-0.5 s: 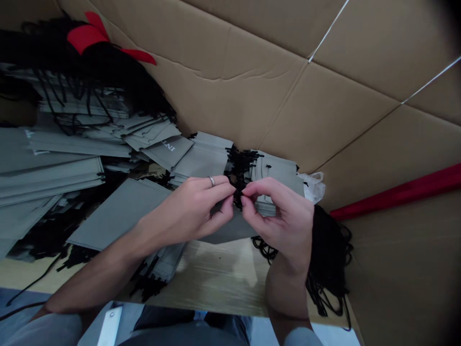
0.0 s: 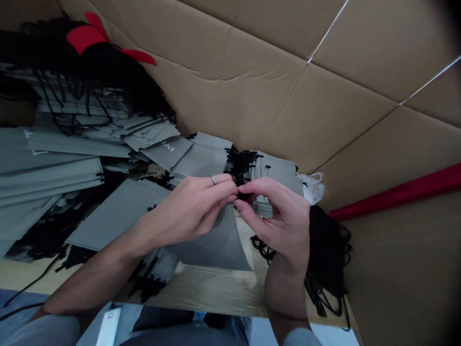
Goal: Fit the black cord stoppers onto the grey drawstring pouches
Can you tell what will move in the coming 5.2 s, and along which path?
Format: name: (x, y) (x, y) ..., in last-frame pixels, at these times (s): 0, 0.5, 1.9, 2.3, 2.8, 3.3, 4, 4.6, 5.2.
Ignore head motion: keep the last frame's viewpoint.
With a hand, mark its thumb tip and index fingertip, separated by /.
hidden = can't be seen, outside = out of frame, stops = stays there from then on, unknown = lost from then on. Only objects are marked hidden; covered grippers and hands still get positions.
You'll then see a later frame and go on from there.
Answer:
grey pouch with black drawstring: (215, 240) (200, 260) (205, 247) (200, 253) (182, 276) (234, 243) (230, 234) (221, 251) (199, 284)
left hand: (227, 196)/(229, 208) (227, 201)/(227, 218) (232, 211)/(216, 224) (230, 210)/(213, 227) (230, 222)/(206, 236) (229, 198)/(236, 205) (235, 199)/(243, 195) (232, 205)/(233, 210) (245, 209)/(223, 222)
right hand: (239, 202)/(238, 195) (243, 207)/(249, 194) (247, 191)/(261, 214) (230, 217)/(239, 195) (238, 218)/(242, 212) (237, 200)/(241, 193) (245, 198)/(246, 196) (243, 206)/(243, 206) (248, 200)/(249, 183)

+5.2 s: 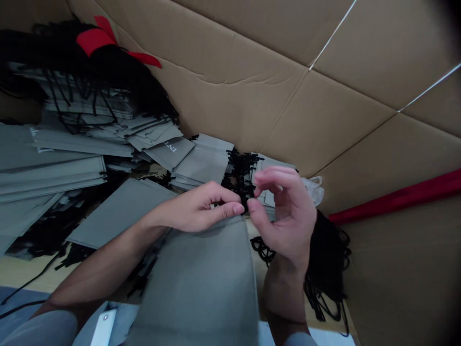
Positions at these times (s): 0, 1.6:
grey pouch with black drawstring: (200, 284) (220, 219)
left hand: (246, 210)/(225, 223) (224, 165)/(216, 194)
right hand: (250, 201)/(252, 185) (226, 204)/(232, 204)

